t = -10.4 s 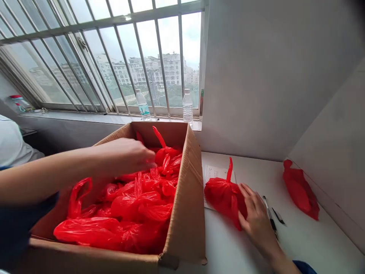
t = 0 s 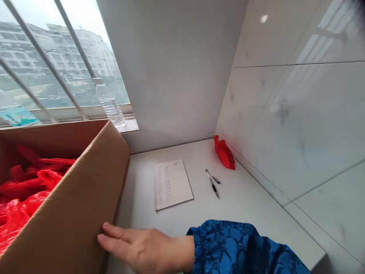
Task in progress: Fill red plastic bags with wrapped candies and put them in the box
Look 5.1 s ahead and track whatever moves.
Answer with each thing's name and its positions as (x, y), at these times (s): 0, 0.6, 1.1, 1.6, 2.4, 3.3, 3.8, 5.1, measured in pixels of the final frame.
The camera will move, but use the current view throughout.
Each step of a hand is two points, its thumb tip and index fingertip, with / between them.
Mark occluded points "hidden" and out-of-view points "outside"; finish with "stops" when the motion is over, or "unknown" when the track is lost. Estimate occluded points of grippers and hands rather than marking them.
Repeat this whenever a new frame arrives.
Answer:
red plastic bag of candies: (225, 154) (228, 147) (204, 196) (188, 237) (174, 200) (177, 207) (179, 195) (200, 216)
right hand: outside/(104, 235) (223, 154)/(223, 155) (217, 151)/(213, 173) (208, 217)/(214, 229) (186, 187)/(184, 191) (183, 189)/(184, 190) (198, 175)/(197, 172) unknown

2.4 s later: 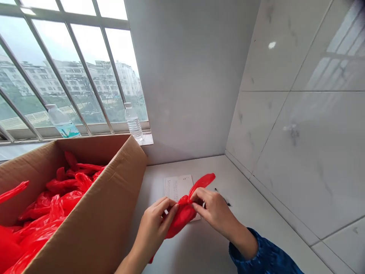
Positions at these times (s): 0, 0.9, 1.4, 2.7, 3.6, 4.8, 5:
red plastic bag of candies: (182, 213) (185, 221) (187, 209) (207, 234) (194, 219) (191, 230) (191, 230)
left hand: (177, 204)/(178, 215) (183, 202)/(186, 205) (170, 199)/(177, 186) (200, 272)/(217, 241) (203, 251)/(184, 240) (177, 195)/(176, 206) (174, 195)/(174, 204)
right hand: (194, 202)/(192, 206) (191, 204)/(192, 205) (206, 191)/(206, 188) unknown

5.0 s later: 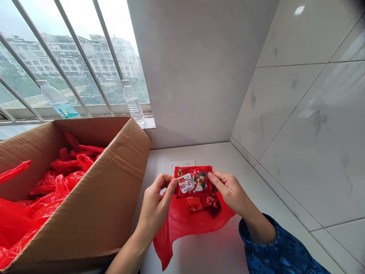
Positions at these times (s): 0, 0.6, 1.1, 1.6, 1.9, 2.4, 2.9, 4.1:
right hand: (208, 174)/(208, 188) (209, 175)/(214, 190) (208, 174)/(216, 189) (208, 175)/(218, 189) (208, 174)/(219, 189) (209, 174)/(218, 189) (209, 175)/(214, 190) (200, 190)/(193, 178)

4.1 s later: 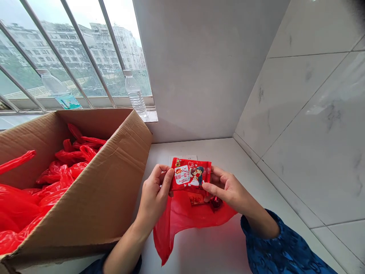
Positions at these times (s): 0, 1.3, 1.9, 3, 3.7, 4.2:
red cartoon candy packet: (190, 175) (195, 188) stops
right hand: (203, 184)/(195, 172) (211, 170)/(217, 186) (212, 172)/(217, 187) stops

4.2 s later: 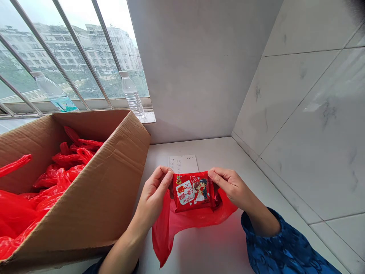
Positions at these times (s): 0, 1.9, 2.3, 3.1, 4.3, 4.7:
red plastic bag of candies: (193, 216) (198, 202) (195, 211) stops
gold candy packet: hidden hidden (200, 177) (198, 188) (196, 195) (193, 197)
left hand: (175, 172)/(174, 183) (182, 208)/(181, 207) (192, 197)/(192, 185) (195, 191)/(188, 203) (193, 188)/(187, 200) (195, 187)/(193, 199)
right hand: (209, 172)/(215, 188) (205, 191)/(199, 189) (202, 173)/(198, 170) (204, 169)/(201, 176) (209, 165)/(197, 175) (212, 165)/(198, 174)

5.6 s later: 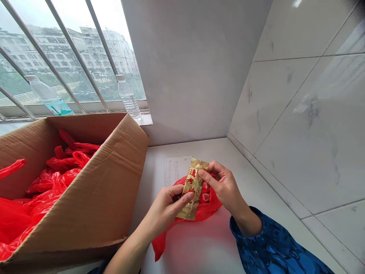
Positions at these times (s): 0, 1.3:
gold candy packet: (192, 189) (185, 181)
left hand: (197, 194)/(196, 205) (186, 188)/(182, 184)
right hand: (200, 171)/(210, 180) (197, 179)/(194, 164)

